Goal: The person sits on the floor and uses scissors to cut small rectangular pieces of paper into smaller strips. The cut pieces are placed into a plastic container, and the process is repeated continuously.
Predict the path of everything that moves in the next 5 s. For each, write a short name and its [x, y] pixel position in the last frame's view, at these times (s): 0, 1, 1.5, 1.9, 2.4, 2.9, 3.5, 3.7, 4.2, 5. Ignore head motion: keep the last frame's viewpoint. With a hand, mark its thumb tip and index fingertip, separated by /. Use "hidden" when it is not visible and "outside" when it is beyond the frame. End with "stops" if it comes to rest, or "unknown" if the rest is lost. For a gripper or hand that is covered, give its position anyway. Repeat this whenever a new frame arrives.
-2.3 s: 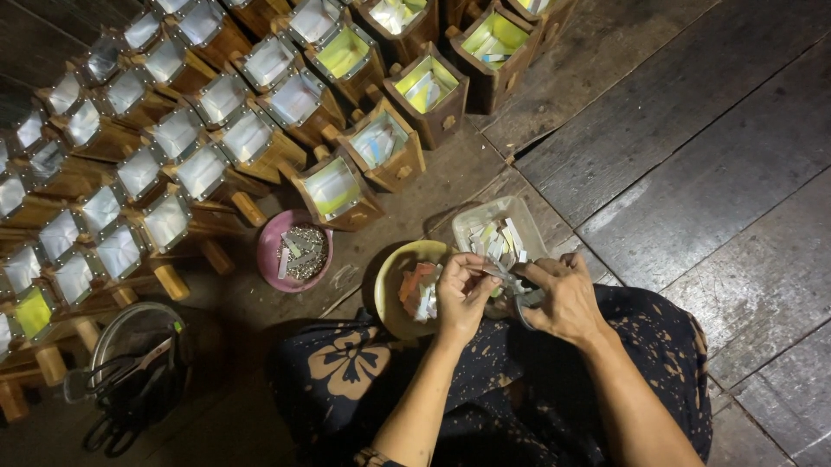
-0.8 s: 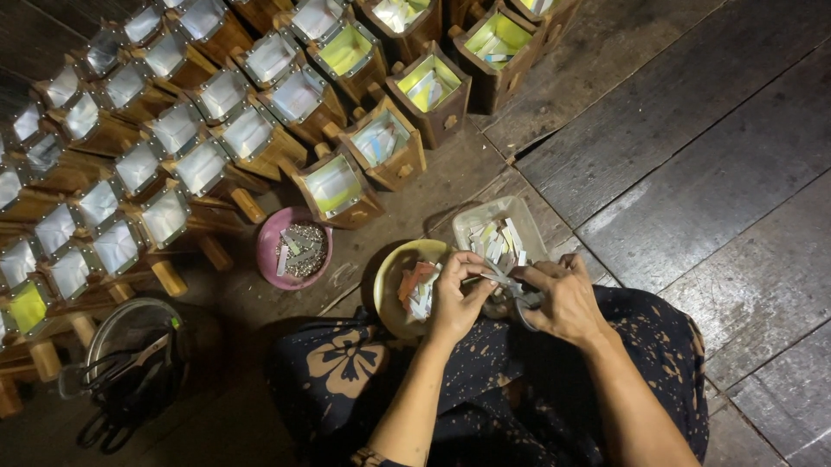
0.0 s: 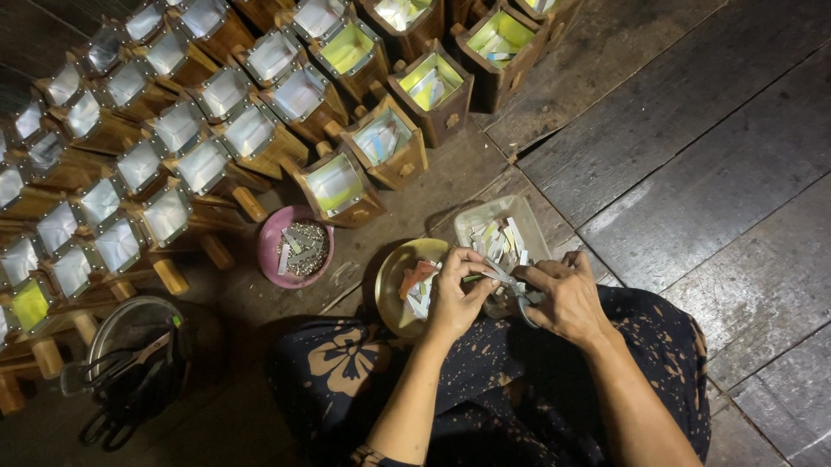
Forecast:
dark-handled scissors: [518, 289] [563, 265] [557, 263] [562, 260] [547, 273] [557, 341] [532, 337] [530, 336] [528, 331] [526, 329]
small paper strip: hidden hidden hidden hidden hidden [522, 298] [520, 321] [518, 321] stops
left hand: [497, 280]/[482, 263] [447, 276]/[448, 267] [520, 264]/[519, 259] [507, 276]/[508, 256] [508, 254]/[496, 248] [525, 301]/[524, 292] [527, 325]/[525, 318] stops
right hand: [524, 314]/[522, 285] [541, 273]/[551, 251] [532, 275]/[550, 250] [539, 269]/[567, 241] [536, 284]/[541, 256] [533, 359]/[547, 318] [525, 362]/[532, 323] [525, 359]/[532, 324] [521, 355]/[529, 320] [521, 353]/[528, 323]

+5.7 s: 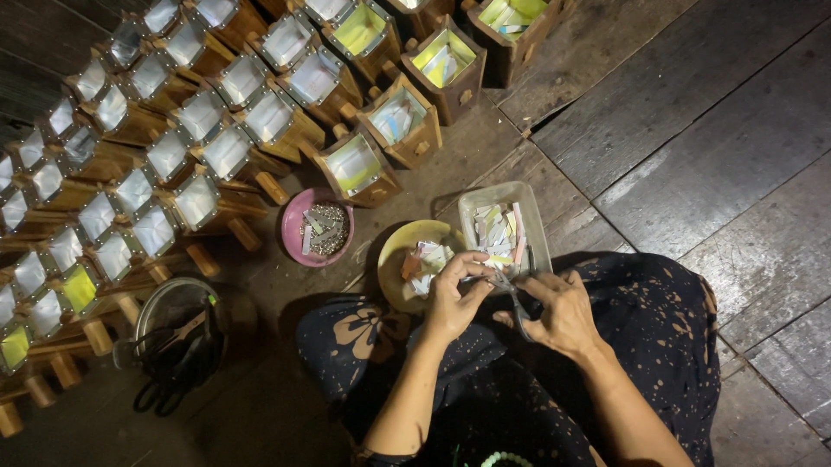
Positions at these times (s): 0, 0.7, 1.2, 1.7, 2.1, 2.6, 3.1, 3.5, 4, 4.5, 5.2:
left hand: [490, 282]/[488, 259] [495, 287]/[487, 268] [496, 288]/[488, 269] [499, 285]/[489, 265] [485, 267]/[471, 263] [484, 268]/[475, 263] [496, 283]/[482, 263] [498, 285]/[482, 268] [497, 284]/[481, 268] [494, 280]/[476, 258] [487, 291]/[483, 265]
right hand: [502, 317]/[513, 287] [507, 321]/[516, 294] [498, 321]/[511, 295] [501, 323]/[510, 290] [494, 313]/[500, 284] [487, 306]/[497, 284] [504, 309]/[511, 289] [509, 314]/[512, 288] [509, 317]/[512, 288] [510, 305]/[519, 276] [511, 317]/[509, 288]

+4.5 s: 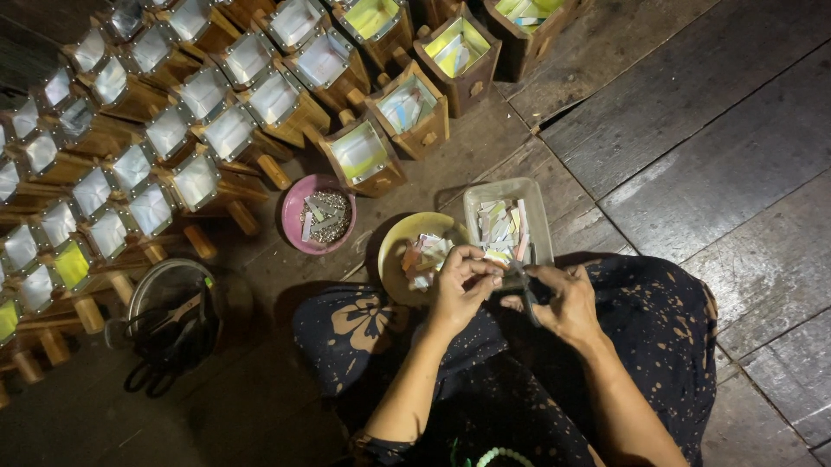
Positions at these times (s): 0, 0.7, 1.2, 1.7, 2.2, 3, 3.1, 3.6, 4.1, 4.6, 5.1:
dark-handled scissors: [525, 285] [510, 290] [511, 289] [549, 268] [542, 259] [530, 294] [525, 298] [522, 304] [520, 302] [521, 298] [533, 304]
small paper strip: hidden hidden hidden hidden hidden [495, 267] [495, 271] [506, 283] [505, 282] [505, 276] [502, 276]
left hand: [500, 278]/[483, 255] [492, 288]/[490, 262] [495, 286]/[490, 261] [455, 260]/[456, 253] [517, 217]/[508, 219] [496, 274]/[496, 261] [496, 278]/[496, 266] [511, 287]/[511, 279] [513, 287]/[511, 284] [508, 282]/[503, 290] [500, 283]/[501, 265]
right hand: [514, 304]/[524, 275] [515, 316]/[514, 286] [512, 310]/[511, 282] [529, 274]/[545, 251] [524, 265]/[539, 246] [511, 312]/[527, 278] [508, 316]/[521, 278] [504, 313]/[519, 290] [510, 316]/[521, 289] [504, 311]/[514, 281] [511, 321]/[522, 287]

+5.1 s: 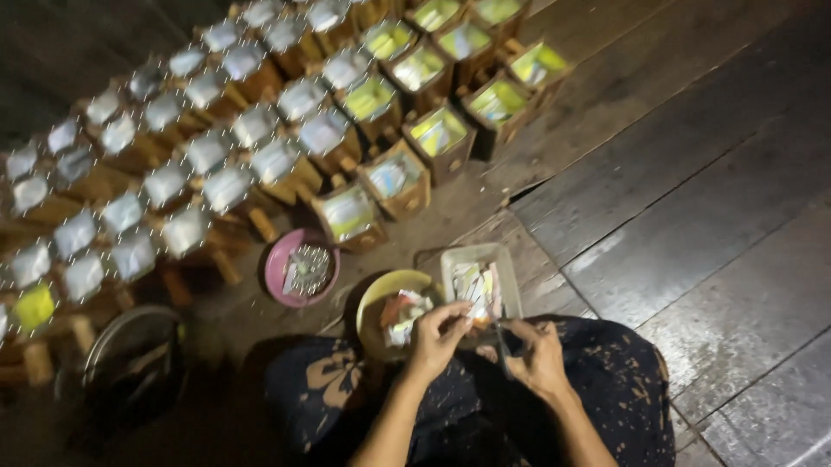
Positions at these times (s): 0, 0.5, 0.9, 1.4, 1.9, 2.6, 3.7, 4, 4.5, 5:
small paper strip: [473, 313] [469, 321] [469, 322] [471, 323] [469, 314] [475, 319] [478, 324] [480, 328] [473, 326] [471, 327]
left hand: [471, 319]/[472, 304] [470, 330]/[467, 310] [472, 335]/[468, 311] [473, 336]/[469, 315] [465, 316]/[457, 307] [479, 325]/[473, 310] [481, 331]/[467, 318] [483, 331]/[468, 319] [476, 332]/[466, 312] [475, 338]/[467, 315]
right hand: [481, 358]/[491, 327] [482, 366]/[489, 328] [489, 365]/[492, 339] [492, 371]/[492, 343] [478, 360]/[483, 334] [484, 360]/[494, 336] [488, 367]/[499, 339] stops

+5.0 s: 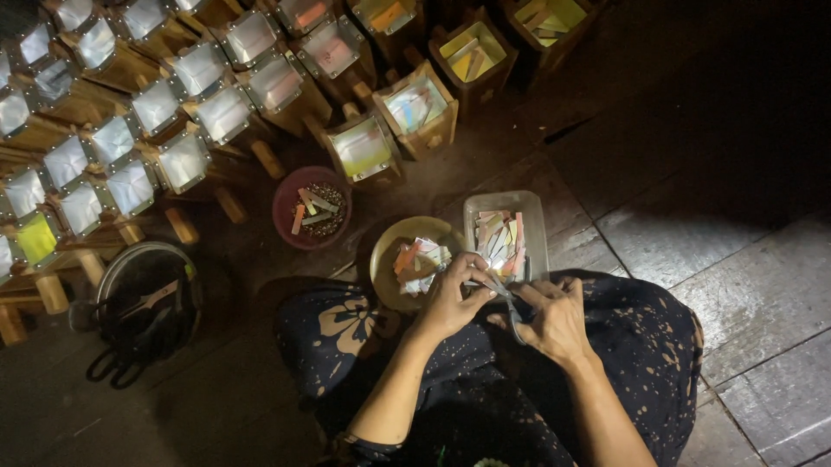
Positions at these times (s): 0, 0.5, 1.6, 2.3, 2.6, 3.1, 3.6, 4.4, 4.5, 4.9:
dark-handled scissors: [509, 302] [511, 302] [562, 275] [527, 301] [524, 300] [522, 299] [529, 275] [530, 282] stops
small paper strip: hidden hidden hidden [507, 280] [509, 282] [508, 285] [511, 260] [515, 269] [514, 268] [504, 266]
left hand: [494, 294]/[487, 269] [493, 291]/[485, 268] [511, 221]/[506, 234] [502, 277]/[507, 275] [508, 285]/[512, 277] [509, 290]/[513, 281] [513, 270]/[513, 272] [525, 282]/[520, 278] [520, 280]/[516, 274] [503, 275]/[503, 257]
right hand: [505, 325]/[514, 299] [511, 320]/[507, 293] [537, 279]/[549, 266] [507, 321]/[522, 287] [508, 323]/[524, 285] [515, 321]/[524, 286] [514, 297]/[529, 265] [526, 292]/[520, 276] [524, 292]/[523, 274] [517, 297]/[528, 279]

